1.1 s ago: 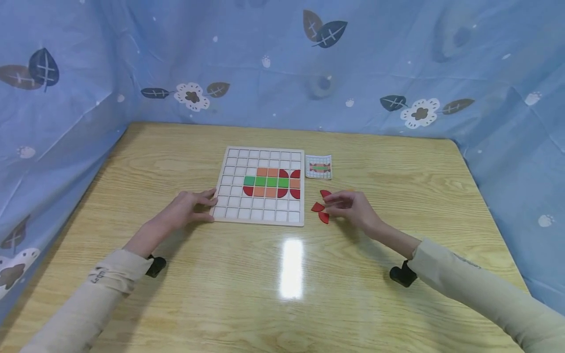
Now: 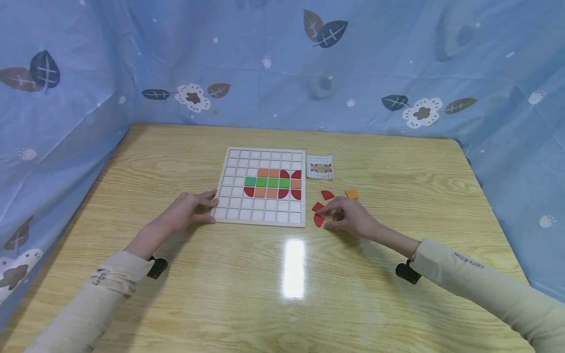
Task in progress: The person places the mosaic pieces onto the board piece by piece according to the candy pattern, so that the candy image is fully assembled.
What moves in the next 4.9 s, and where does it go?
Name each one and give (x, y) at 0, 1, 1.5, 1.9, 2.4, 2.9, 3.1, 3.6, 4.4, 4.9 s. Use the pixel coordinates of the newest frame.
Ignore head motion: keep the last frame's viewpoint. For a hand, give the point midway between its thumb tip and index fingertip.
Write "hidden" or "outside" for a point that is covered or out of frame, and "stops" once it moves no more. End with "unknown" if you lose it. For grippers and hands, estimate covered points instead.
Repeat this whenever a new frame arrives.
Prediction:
red quarter-circle mosaic piece: (319, 221) (316, 217) (318, 207) (312, 193) (296, 179) (277, 174) (267, 171) (253, 168) stops
right hand: (323, 222) (321, 219) (324, 208) (316, 195) (300, 181) (280, 174) (271, 171) (257, 168) (255, 169) (253, 172)

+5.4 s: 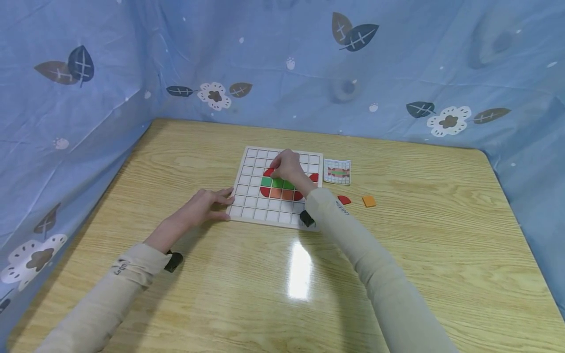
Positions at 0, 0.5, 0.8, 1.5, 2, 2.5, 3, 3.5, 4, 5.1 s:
orange square mosaic piece: (369, 201) hidden hidden hidden (369, 201) (370, 197) (366, 195) (358, 196) (340, 189) (279, 178)
right hand: (271, 172) (287, 164) (315, 172) (361, 202) (377, 200) (377, 198) (372, 196) (365, 197) (346, 192) (282, 180)

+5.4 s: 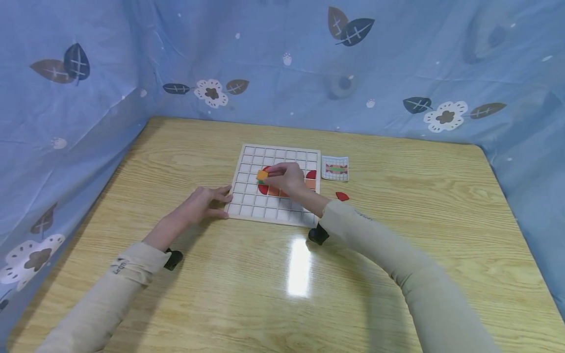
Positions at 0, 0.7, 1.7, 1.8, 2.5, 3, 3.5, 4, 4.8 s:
right hand: (265, 178) (256, 176) (259, 171) (261, 169) (317, 192) (336, 210) (334, 210) (330, 211) (322, 214)

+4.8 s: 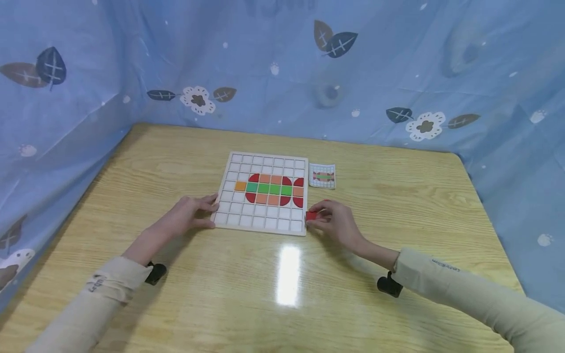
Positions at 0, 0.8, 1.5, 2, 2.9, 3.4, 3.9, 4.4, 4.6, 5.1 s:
red quarter-circle mosaic piece: (312, 216) (274, 207) (252, 193) (248, 191) (237, 196) stops
right hand: (310, 221) (271, 211) (249, 198) (246, 194) (237, 195) (240, 190) (283, 182) (324, 190) (333, 197) (330, 205)

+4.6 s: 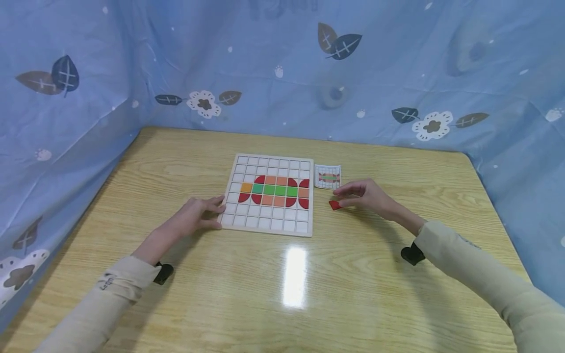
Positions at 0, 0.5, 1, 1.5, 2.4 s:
red quarter-circle mosaic piece: (335, 205) (335, 206) (337, 206) (334, 194) hidden

